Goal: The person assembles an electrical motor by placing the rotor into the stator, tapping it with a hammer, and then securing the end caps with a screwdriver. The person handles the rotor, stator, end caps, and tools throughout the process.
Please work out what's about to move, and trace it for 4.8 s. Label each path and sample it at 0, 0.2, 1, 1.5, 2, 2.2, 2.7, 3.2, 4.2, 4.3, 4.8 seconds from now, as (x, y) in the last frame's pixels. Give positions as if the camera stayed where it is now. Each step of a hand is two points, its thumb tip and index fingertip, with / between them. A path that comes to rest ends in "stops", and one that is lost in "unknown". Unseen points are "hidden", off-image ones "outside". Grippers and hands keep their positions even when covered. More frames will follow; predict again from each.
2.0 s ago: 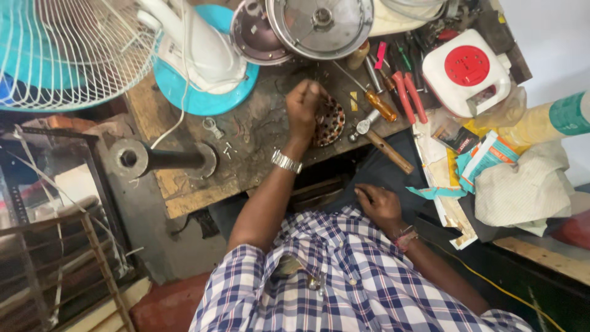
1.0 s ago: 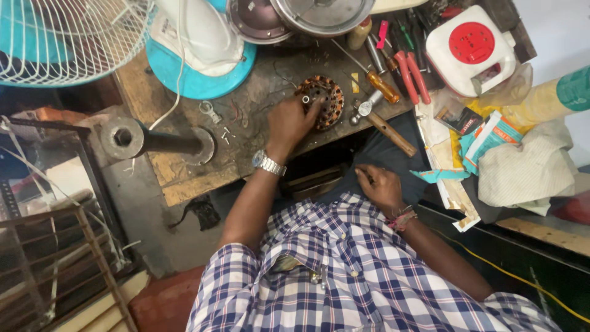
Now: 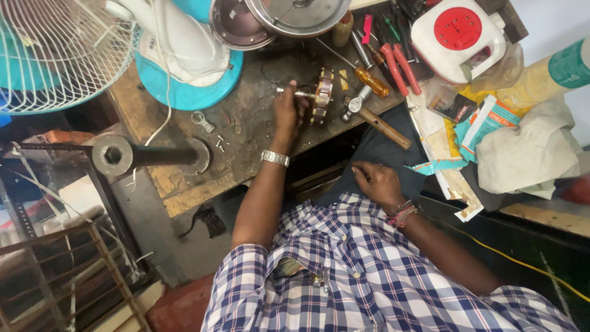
copper-wound motor stator with shaft: (322, 96) (306, 95) (293, 104) stops
left hand: (292, 80)/(304, 103) (267, 88)/(269, 94) (276, 105)/(265, 92) (277, 98)/(270, 87) (279, 95)/(271, 86) (289, 92)/(280, 73) (295, 94)/(295, 85) (299, 97)/(298, 88) (279, 102)/(277, 76) stops
right hand: (354, 169)/(354, 163) (354, 169)/(355, 164) (352, 169)/(353, 165) (350, 170)/(351, 166) (350, 170)/(352, 166) (350, 170)/(351, 165) (350, 169)/(351, 165) (344, 158)/(345, 155) (309, 87)/(312, 92) (311, 87)/(313, 91) (327, 90)/(327, 92)

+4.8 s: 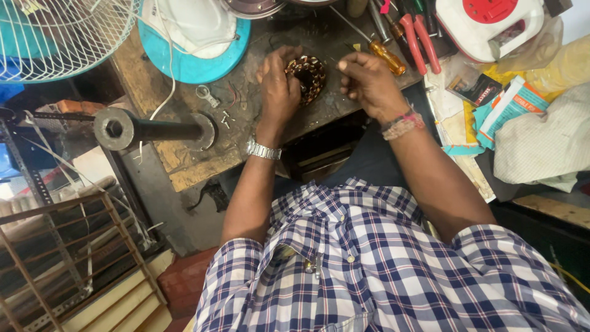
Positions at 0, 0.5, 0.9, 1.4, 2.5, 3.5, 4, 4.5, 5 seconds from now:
copper-wound motor stator with shaft: (305, 78) (306, 78) (305, 77) (304, 78) (295, 83) (296, 83) (298, 85) (297, 84) (294, 89)
left hand: (289, 78)/(287, 48) (288, 79)/(289, 50) (289, 78)/(288, 50) (288, 79)/(287, 50) (282, 81)/(279, 58) (282, 81)/(279, 59) (283, 82)/(279, 60) (282, 82)/(280, 59) (277, 90)/(258, 67)
right hand: (341, 65)/(341, 67) (350, 79)/(345, 86) (349, 73)/(348, 59) (318, 64)/(321, 52) (310, 72)/(306, 66) (308, 71)/(304, 61) (310, 65)/(313, 58) (309, 66)/(311, 58) (319, 75)/(322, 66)

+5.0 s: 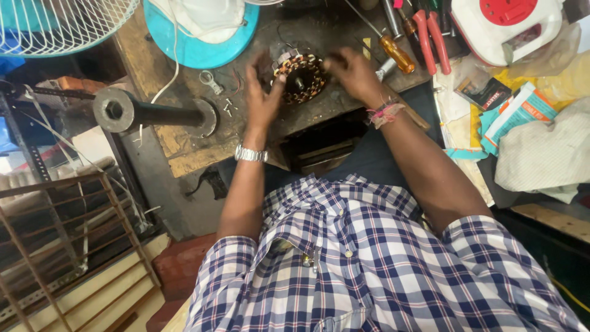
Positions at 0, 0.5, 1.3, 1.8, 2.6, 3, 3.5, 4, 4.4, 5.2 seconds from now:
copper-wound motor stator with shaft: (300, 77) (310, 61) (315, 66) (314, 68) (314, 69) (315, 68) (315, 69) (319, 66) (320, 66) (321, 71)
left hand: (282, 77)/(265, 53) (288, 67)/(288, 63) (289, 73)/(294, 62) (288, 73)/(293, 63) (289, 74)/(294, 66) (290, 75)/(294, 66) (292, 75)/(295, 67) (297, 70)/(299, 65) (298, 69)/(299, 61) (308, 81)/(304, 73)
right hand: (326, 65)/(330, 55) (337, 59)/(335, 50) (343, 66)/(341, 53) (342, 68)/(341, 53) (342, 69)/(342, 54) (342, 69)/(341, 55) (343, 68)/(343, 54) (344, 66)/(345, 53) (344, 66)/(346, 50) (342, 70)/(340, 54)

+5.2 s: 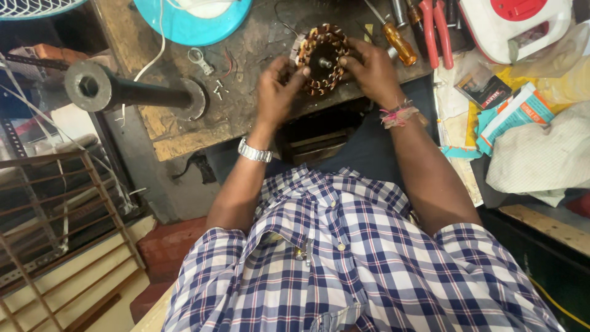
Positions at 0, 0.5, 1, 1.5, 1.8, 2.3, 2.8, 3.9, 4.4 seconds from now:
copper-wound motor stator with shaft: (322, 60) (325, 57) (308, 53) (292, 67) (291, 66) (289, 73) stops
left hand: (308, 70)/(304, 61) (313, 65)/(305, 56) (301, 78)/(303, 55) (271, 98)/(269, 78) (276, 78)/(259, 53) (270, 84)/(268, 80) (275, 84)/(275, 76) (267, 81)/(254, 64) (269, 84)/(259, 66)
right hand: (343, 60)/(342, 42) (346, 60)/(344, 40) (353, 60)/(349, 46) (353, 59)/(349, 47) (343, 60)/(341, 49) (304, 92)/(293, 85) (300, 107)/(286, 101) (290, 79)/(273, 51) (284, 81)/(271, 45)

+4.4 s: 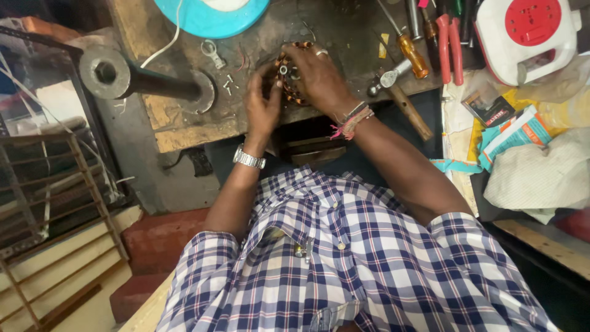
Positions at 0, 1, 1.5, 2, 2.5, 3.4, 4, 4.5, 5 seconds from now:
round silver ribbed motor end cap: hidden outside outside (422, 6) (389, 59) (318, 68) stops
left hand: (278, 83)/(271, 64) (283, 86)/(259, 68) (280, 86)/(260, 70) (301, 90)/(281, 68) (289, 64)/(279, 65) unknown
right hand: (294, 82)/(286, 45) outside outside (443, 42)/(424, 59) (406, 92)/(393, 114) (368, 132)/(376, 116) (374, 123)/(381, 113) (377, 119)/(379, 113) (371, 126)/(373, 121)

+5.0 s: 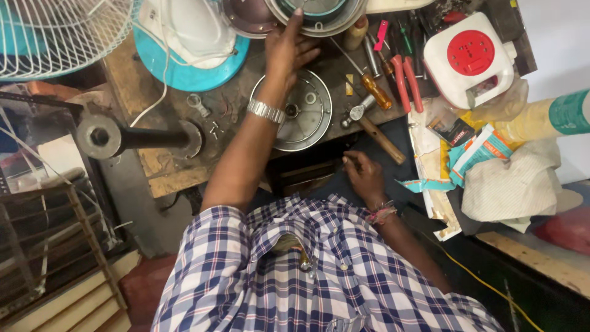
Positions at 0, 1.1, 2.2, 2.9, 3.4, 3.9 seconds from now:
silver metal rotor ring: (316, 4) (317, 13) (289, 108) (292, 108) (292, 107) (286, 101)
left hand: (297, 15)/(301, 23) (278, 18)/(266, 11) (258, 137)/(251, 132) (262, 139)/(249, 135) (257, 128)/(244, 120) (251, 133)/(246, 122)
right hand: (345, 159)/(347, 154) (341, 164)/(344, 158) (336, 171)/(342, 173) (334, 172)/(340, 168) (347, 142)/(346, 140) (323, 57)/(337, 34)

